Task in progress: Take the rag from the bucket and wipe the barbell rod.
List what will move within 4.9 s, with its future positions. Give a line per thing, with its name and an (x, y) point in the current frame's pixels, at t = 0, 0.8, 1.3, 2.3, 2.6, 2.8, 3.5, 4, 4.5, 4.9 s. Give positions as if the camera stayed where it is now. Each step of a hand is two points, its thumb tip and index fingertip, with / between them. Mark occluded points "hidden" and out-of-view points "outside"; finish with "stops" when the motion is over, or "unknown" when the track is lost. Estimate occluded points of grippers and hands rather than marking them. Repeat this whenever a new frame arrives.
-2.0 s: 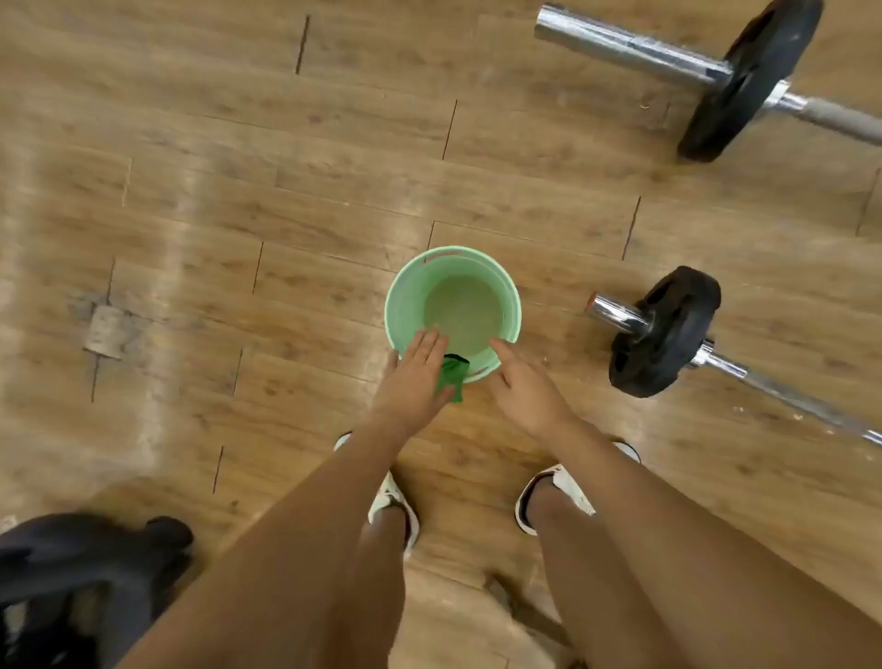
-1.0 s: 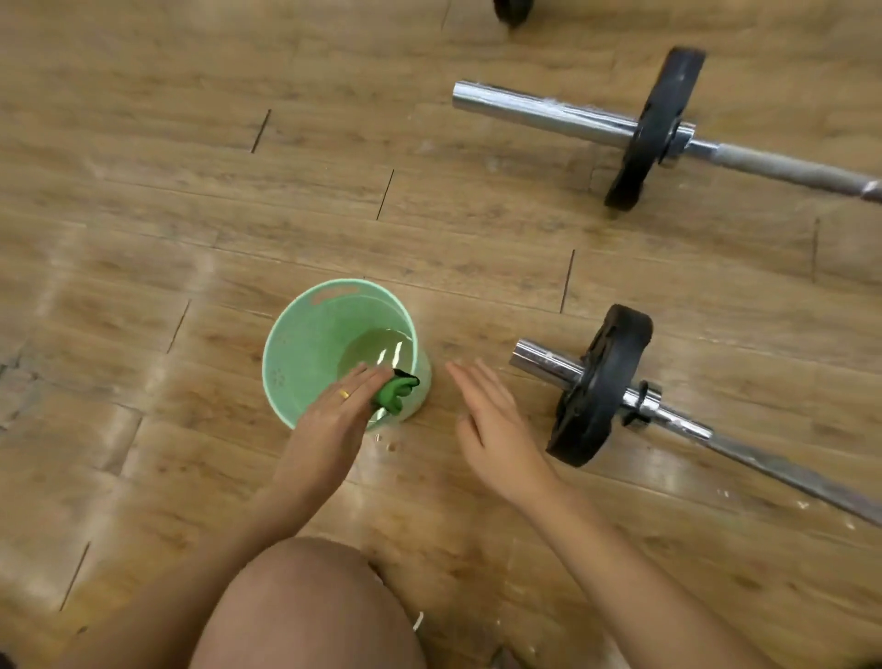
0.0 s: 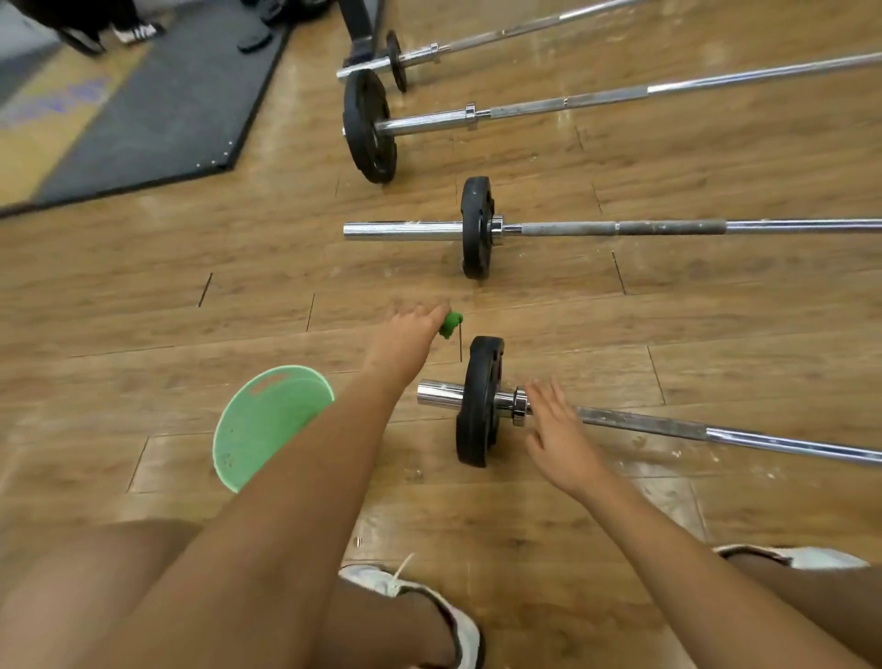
green rag with black trim: (449, 323) (443, 385) (442, 389) (440, 381) (439, 388) (439, 375) (437, 368) (445, 361) (448, 332) (449, 329)
short-sleeved barbell with black plates: (689, 430) (697, 442) (700, 442) (695, 444) (696, 441) (697, 436) (699, 434) (699, 422) (703, 401) (705, 396)
left hand: (415, 326)/(445, 292) (453, 411)/(459, 382) (432, 417)/(452, 380) (456, 388)/(459, 370) (445, 412)/(451, 375) (450, 389)/(456, 360) (457, 381)/(458, 355) (459, 381)/(455, 350) (466, 346)/(466, 324) (470, 345)/(470, 320)
right hand: (532, 423)/(529, 374) (519, 413)/(523, 378) (517, 410)/(524, 377) (516, 413)/(524, 380) (514, 410)/(524, 373) (512, 415)/(527, 367) (516, 416)/(526, 367) (523, 372)/(530, 353) (529, 343)/(538, 330) (531, 339)/(537, 326)

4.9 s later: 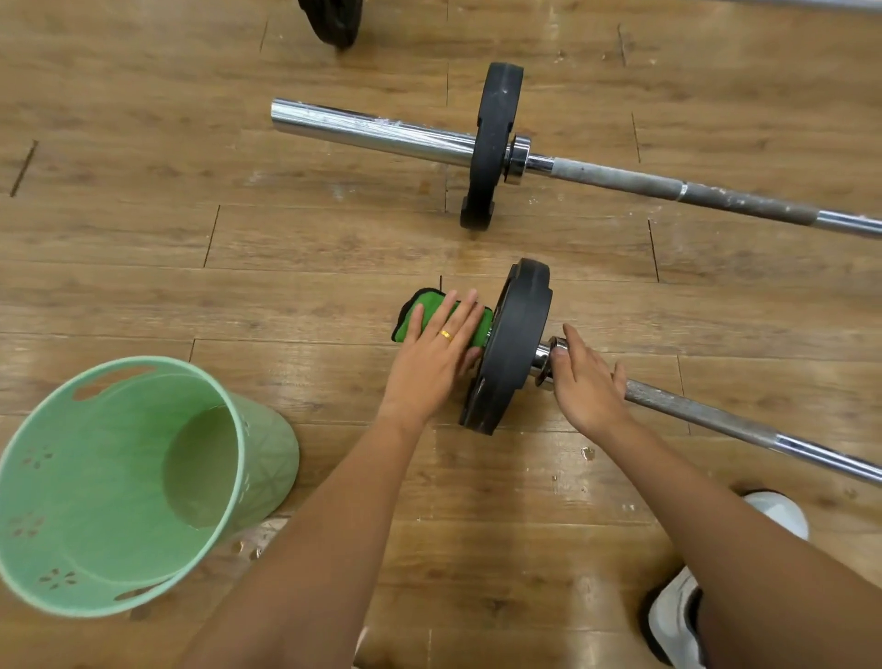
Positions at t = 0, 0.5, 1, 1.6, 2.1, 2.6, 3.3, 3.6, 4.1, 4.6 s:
green rag with black trim: (441, 313) (444, 308) (448, 273) (467, 320) (481, 305) (483, 294) (480, 290) (474, 300) (476, 302) (433, 331)
short-sleeved barbell with black plates: (725, 422) (726, 421) (721, 419) (723, 420) (730, 416) (727, 399) (733, 400) (730, 416) (736, 439) (758, 463)
left hand: (471, 343)/(473, 303) (476, 337)/(474, 302) (424, 293)/(428, 251) (467, 341)/(465, 303) (443, 352)/(479, 289) (443, 335)/(482, 276) (450, 307)/(475, 268) (441, 324)/(468, 272) (448, 357)/(484, 298) (396, 383)/(423, 311)
right hand: (562, 347)/(567, 324) (563, 345)/(566, 323) (565, 345)/(566, 323) (565, 344)/(566, 323) (566, 339)/(585, 313) (558, 372)/(585, 337) (563, 370)/(583, 335) (559, 386)/(579, 349) (556, 415)/(572, 372) (629, 430)/(644, 392)

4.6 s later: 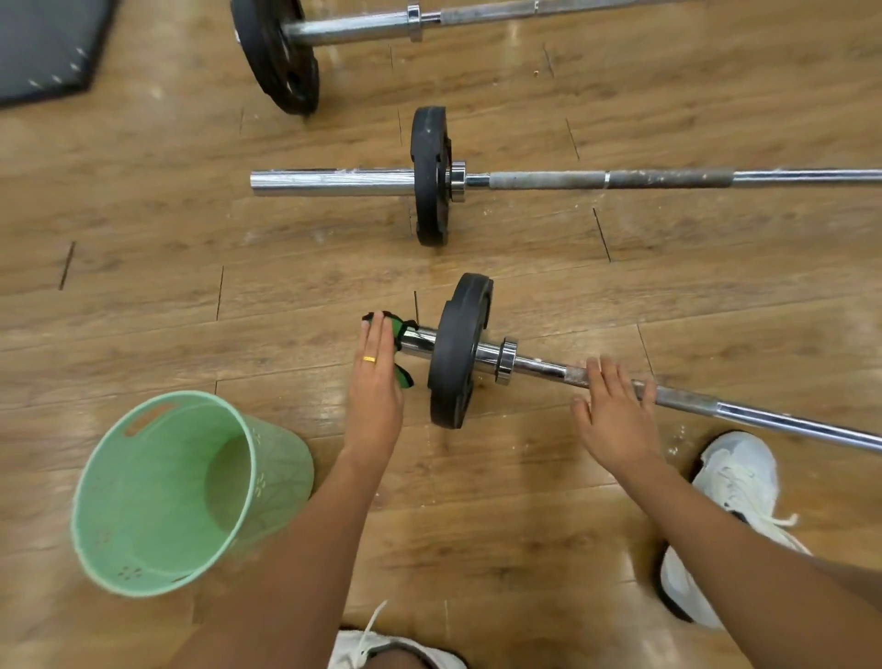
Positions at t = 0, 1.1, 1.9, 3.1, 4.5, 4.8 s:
green rag with black trim: (394, 335) (522, 370) (517, 390) (500, 432) (542, 431) (548, 425)
short-sleeved barbell with black plates: (682, 400) (715, 424) (717, 454) (713, 503) (714, 478) (712, 474)
left hand: (372, 384)/(382, 320) (505, 427)/(524, 368) (484, 422)/(506, 366) (476, 448)/(482, 396) (513, 485)/(536, 421) (516, 462)/(545, 403)
right hand: (581, 393)/(593, 359) (597, 437)/(609, 381) (596, 482)/(614, 416) (586, 541)/(606, 469) (600, 516)/(612, 444) (596, 509)/(611, 440)

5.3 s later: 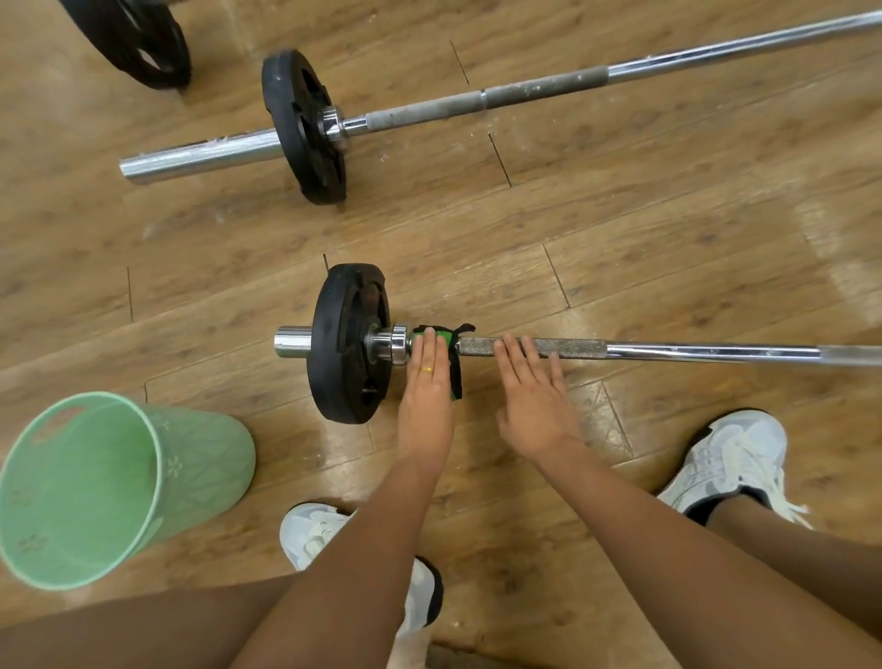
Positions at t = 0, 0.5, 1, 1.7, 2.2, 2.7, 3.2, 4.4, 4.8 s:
green rag with black trim: (444, 342) (456, 322) (456, 314) (452, 299) (458, 279) (467, 269) (465, 273) (461, 350) (491, 369)
short-sleeved barbell with black plates: (599, 349) (600, 333) (606, 323) (600, 304) (600, 286) (599, 276) (600, 281) (608, 368) (609, 384)
left hand: (428, 398)/(435, 336) (433, 357)/(448, 299) (427, 347)/(443, 286) (422, 335)/(440, 276) (428, 316)/(449, 256) (440, 311)/(456, 252) (438, 310)/(450, 254) (445, 381)/(448, 333) (471, 399)/(482, 348)
right hand: (502, 402)/(506, 336) (495, 362)/(504, 319) (540, 322)/(550, 291) (539, 301)/(549, 273) (538, 279)/(550, 254) (538, 266)/(550, 243) (538, 274)/(551, 248) (541, 376)/(556, 338) (623, 384)/(639, 353)

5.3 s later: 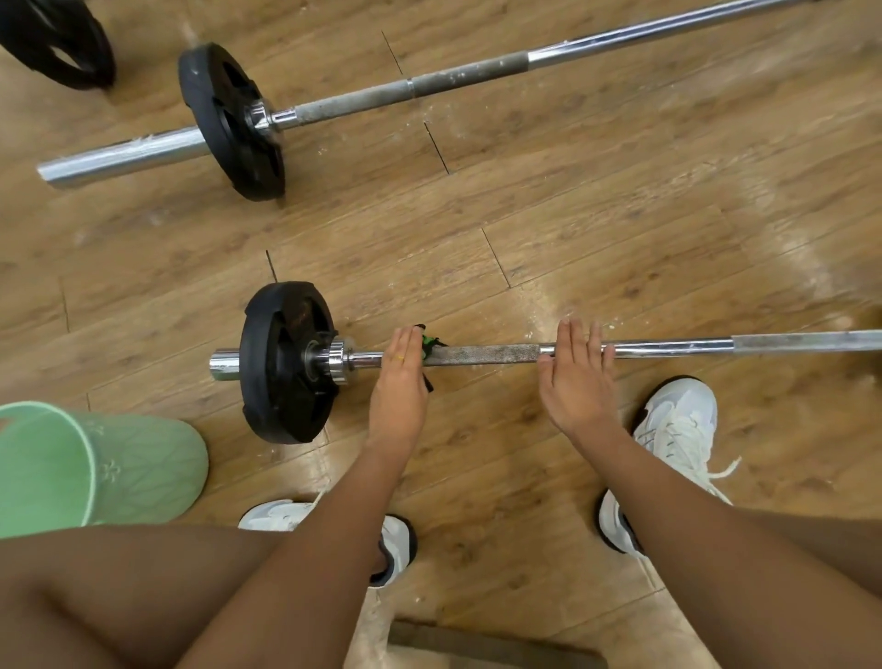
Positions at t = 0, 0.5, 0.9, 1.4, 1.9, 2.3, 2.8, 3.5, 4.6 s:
green rag with black trim: (426, 346) (431, 338) (457, 327) (446, 323) (436, 303) (417, 288) (429, 283) (422, 277) (443, 252)
short-sleeved barbell with black plates: (540, 353) (540, 347) (536, 333) (537, 325) (534, 313) (531, 295) (530, 289) (528, 284) (526, 252)
left hand: (407, 368)/(408, 323) (418, 365)/(414, 321) (440, 360)/(448, 310) (431, 341)/(438, 301) (449, 331)/(439, 292) (398, 329)/(416, 277) (436, 307)/(424, 273) (409, 292)/(410, 261) (430, 275)/(436, 238)
right hand: (549, 354)/(570, 321) (549, 347)/(567, 315) (547, 332)/(567, 302) (546, 323)/(562, 298) (545, 308)/(562, 284) (543, 286)/(560, 264) (542, 280)/(559, 258) (543, 270)/(557, 253) (539, 237)/(553, 220)

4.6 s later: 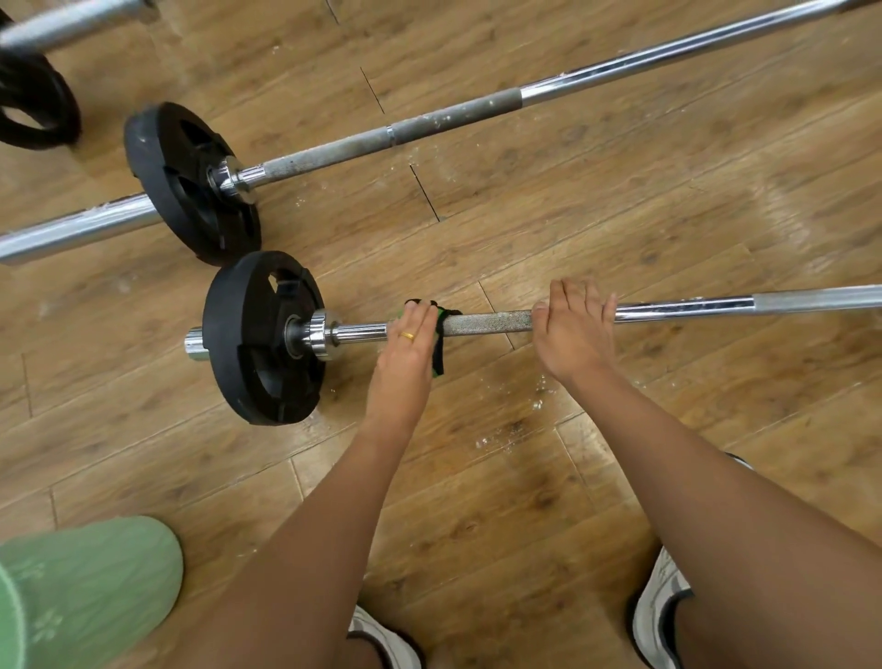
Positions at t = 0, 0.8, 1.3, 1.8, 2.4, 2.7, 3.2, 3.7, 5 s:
green rag with black trim: (436, 323) (441, 362) (445, 385) (450, 399) (494, 411) (491, 420) (496, 420) (485, 413) (508, 411)
short-sleeved barbell with black plates: (531, 320) (534, 365) (539, 387) (541, 403) (547, 416) stops
left hand: (422, 349)/(427, 308) (435, 388)/(434, 352) (433, 408)/(436, 371) (440, 423)/(444, 385) (477, 440)/(489, 398) (473, 424)/(467, 390) (458, 447)/(490, 393) (449, 449)/(475, 390) (474, 437)/(503, 385)
right hand: (545, 303)/(560, 279) (552, 353)/(566, 323) (553, 380)/(569, 346) (554, 399)/(570, 361) (559, 415)/(573, 375) (586, 423)/(598, 379) (614, 416)/(631, 379) (612, 410)/(629, 375) (613, 410)/(625, 373)

